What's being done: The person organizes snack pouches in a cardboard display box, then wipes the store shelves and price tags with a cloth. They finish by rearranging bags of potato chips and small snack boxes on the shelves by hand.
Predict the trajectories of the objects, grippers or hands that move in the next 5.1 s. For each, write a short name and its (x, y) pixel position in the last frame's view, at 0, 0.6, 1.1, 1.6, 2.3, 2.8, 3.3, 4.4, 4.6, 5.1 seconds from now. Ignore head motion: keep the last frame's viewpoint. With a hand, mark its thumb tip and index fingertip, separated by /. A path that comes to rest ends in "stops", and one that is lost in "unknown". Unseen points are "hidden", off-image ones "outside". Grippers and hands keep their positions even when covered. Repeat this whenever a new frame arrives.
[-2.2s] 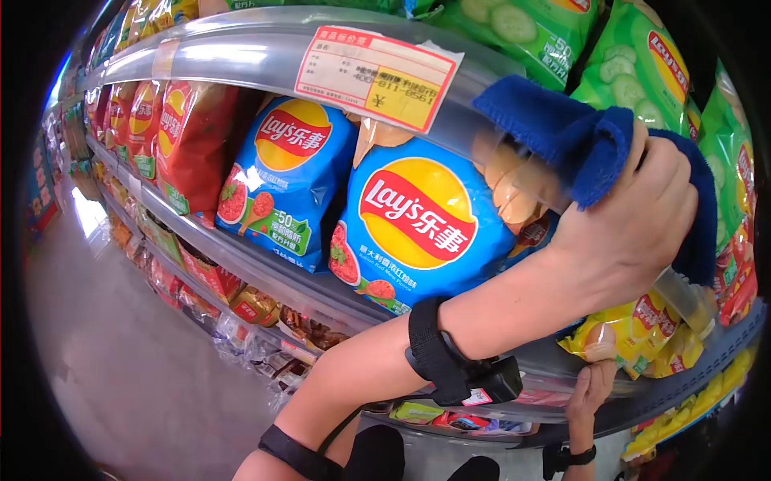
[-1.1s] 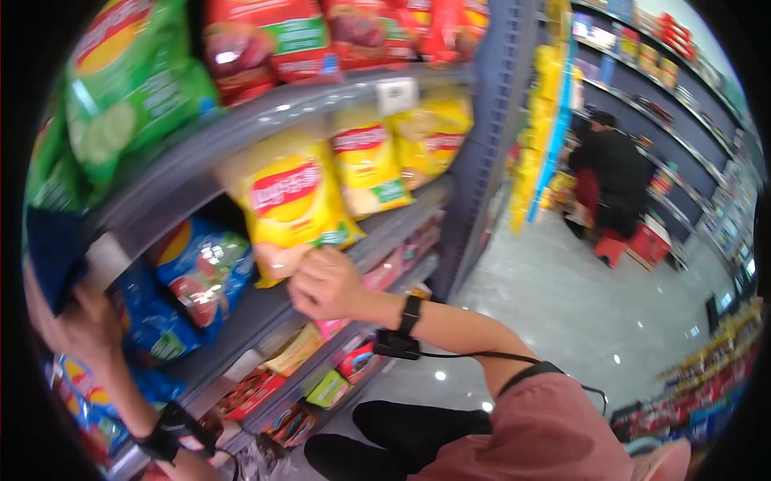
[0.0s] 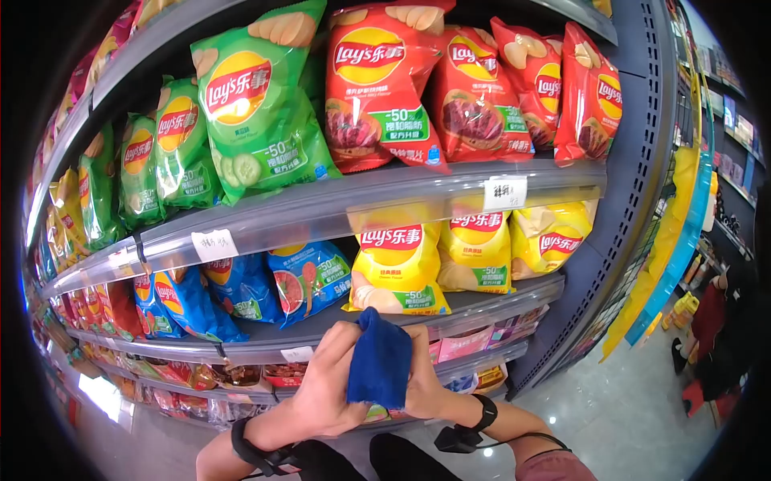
dark blue cloth: (378, 361) (356, 220) (420, 222) (574, 184) (340, 353) (336, 396) (335, 417) (325, 434) (321, 438) (321, 444)
left hand: (384, 388)/(382, 353) (220, 246)/(197, 203) (199, 236)/(196, 213) (203, 240)/(195, 205) outside/(342, 469) (330, 436)/(329, 426) (331, 418)/(327, 415) (310, 434)/(315, 430) (306, 436)/(311, 433) (307, 440)/(315, 438)
right hand: (368, 391)/(390, 336) (349, 239)/(319, 204) (466, 215)/(441, 185) (583, 172)/(588, 155) (354, 365)/(332, 356) outside/(291, 472) outside outside outside outside

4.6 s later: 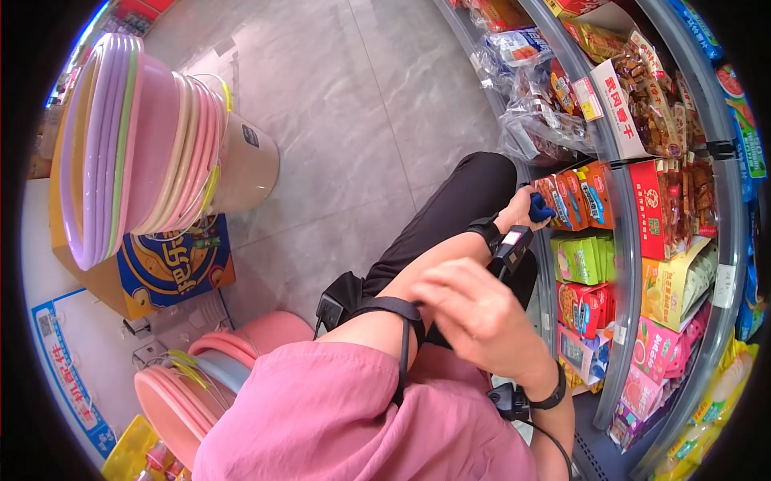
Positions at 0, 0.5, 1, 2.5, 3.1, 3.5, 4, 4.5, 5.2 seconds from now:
dark blue cloth: (540, 209) (533, 211) (530, 216) (524, 238) (536, 243) (629, 87) hidden outside (673, 272)
left hand: (537, 187)/(544, 195) (535, 190)/(539, 201) (540, 204)/(540, 212) (533, 237)/(536, 230) (552, 227)/(549, 237) (628, 60)/(633, 54) unknown
right hand: (443, 315)/(421, 287) (428, 321)/(430, 306) (436, 320)/(441, 304) (404, 368)/(390, 360) (482, 353)/(491, 312) (719, 357)/(737, 351) (723, 341)/(736, 328) (724, 340)/(737, 329) (687, 300)/(713, 283)

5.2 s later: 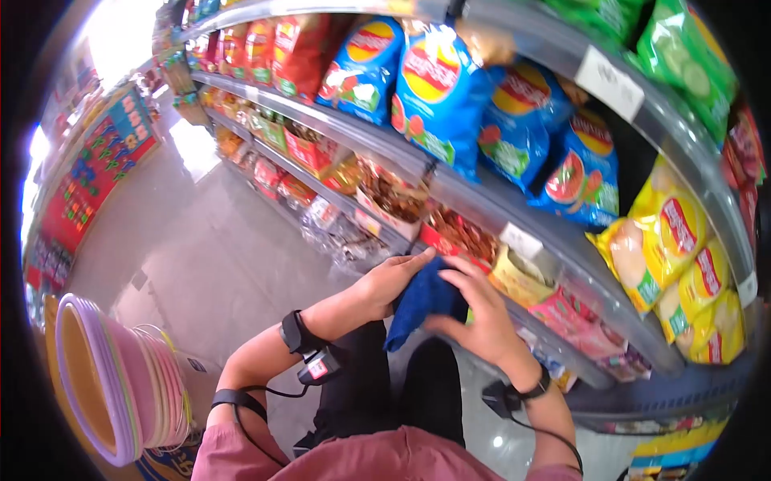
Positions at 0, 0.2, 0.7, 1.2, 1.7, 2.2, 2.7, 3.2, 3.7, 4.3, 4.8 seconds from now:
dark blue cloth: (424, 301) (429, 312) (412, 325) (441, 337) (554, 352) (517, 259) (641, 352) (657, 393) (547, 289) (565, 285) (578, 274)
left hand: (424, 246)/(437, 264) (419, 280)/(427, 291) (415, 288)/(421, 301) (440, 328)/(452, 304) (513, 254)/(530, 234) (505, 263)/(511, 252) (519, 254)/(532, 239) (512, 248)/(544, 226) (509, 248)/(542, 224) (516, 249)/(540, 225) (480, 180)/(467, 122)
right hand: (445, 305)/(454, 275) (454, 291)/(445, 296) (440, 325)/(434, 326) (461, 332)/(437, 328) (567, 375)/(578, 372) (536, 267)/(539, 275) (664, 346)/(660, 345) (678, 382)/(666, 389) (568, 276)/(574, 271) (559, 260)/(563, 257) (568, 255)/(578, 249)

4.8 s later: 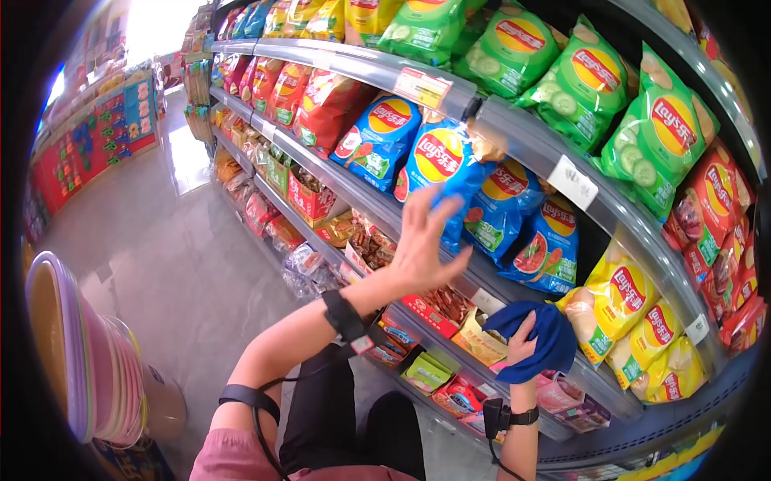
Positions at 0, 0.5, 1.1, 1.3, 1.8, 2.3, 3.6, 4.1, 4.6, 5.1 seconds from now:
dark blue cloth: (537, 337) (484, 353) (359, 391) stops
blue Lay's chip bag: (545, 245) (545, 245) (545, 245) (545, 245) (547, 249) (549, 251) (554, 280) (550, 288) (545, 254) (541, 240)
left hand: (464, 250)/(462, 204) (452, 382)/(459, 319) (370, 401)/(375, 396) (350, 394)/(359, 392) (350, 390)/(366, 391) (353, 390)/(368, 392) (446, 338)/(454, 316) (485, 345)/(480, 297) (482, 292)/(480, 262) (490, 263)/(492, 243)
right hand: (529, 315)/(538, 311) (467, 352)/(459, 352) (553, 278)/(548, 275) (577, 246)/(586, 233) (568, 230)/(587, 230) (560, 232)/(579, 242) (575, 272)/(572, 257) (571, 301)/(593, 278) (561, 265)/(578, 242) (550, 259)/(600, 226)

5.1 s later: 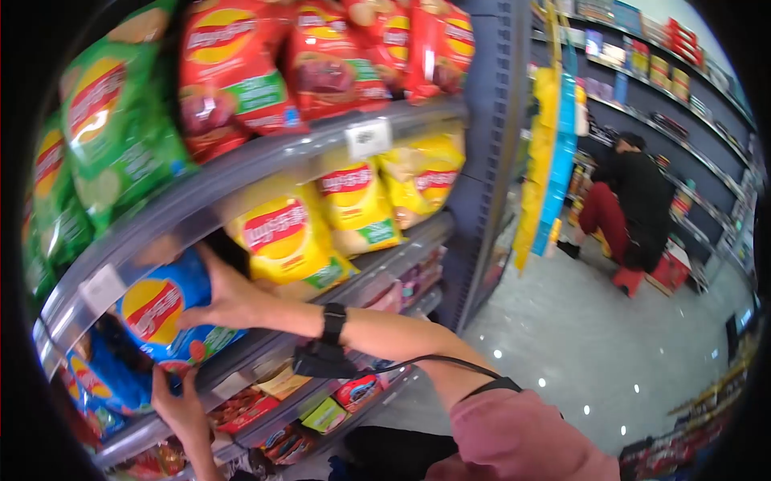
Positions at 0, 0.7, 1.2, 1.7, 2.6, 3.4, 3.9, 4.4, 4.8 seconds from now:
left hand: (189, 373)/(171, 361) (202, 342)/(166, 340) (219, 352)/(195, 349) (190, 352)/(170, 356) (140, 378)/(95, 383) (204, 347)/(155, 345) (208, 349)/(158, 349) (217, 380)/(172, 372) (216, 382)/(175, 371)
right hand: (185, 326)/(181, 235) (242, 315)/(228, 292) (259, 295)/(268, 248) (249, 277)/(254, 247) (193, 338)/(195, 285) (189, 324)/(188, 290) (155, 270)/(164, 246) (286, 352)/(267, 345) (287, 365)/(268, 349)

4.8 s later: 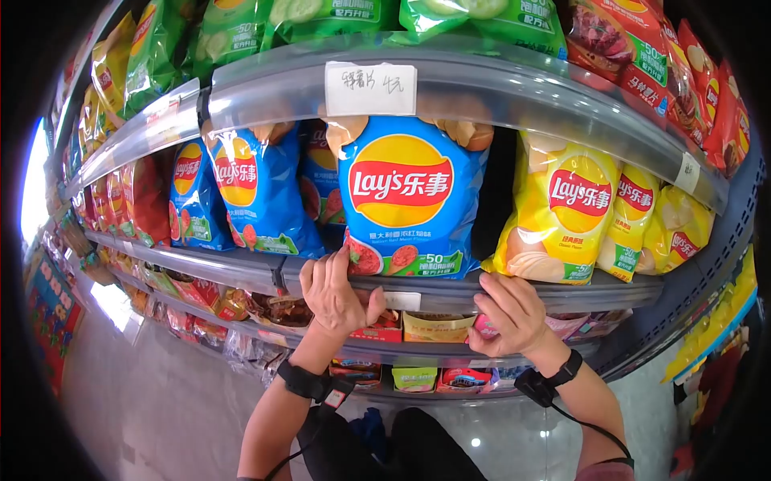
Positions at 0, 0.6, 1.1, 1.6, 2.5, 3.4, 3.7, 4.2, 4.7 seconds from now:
yellow Lay's chip bag: (564, 213) (564, 213) (564, 213) (562, 211) (549, 212) stops
left hand: (383, 287)/(344, 246) (378, 284)/(343, 244) (374, 285)/(340, 244) (376, 285)/(340, 244) (375, 282)/(343, 245) (374, 284)/(340, 247) (373, 284)/(339, 245) (374, 287)/(339, 247) (372, 463)/(380, 452)
right hand: (476, 324)/(478, 296) (479, 319)/(483, 295) (484, 335)/(487, 311) (603, 217)/(618, 203) (572, 237)/(564, 191) (573, 293)/(582, 284) stops

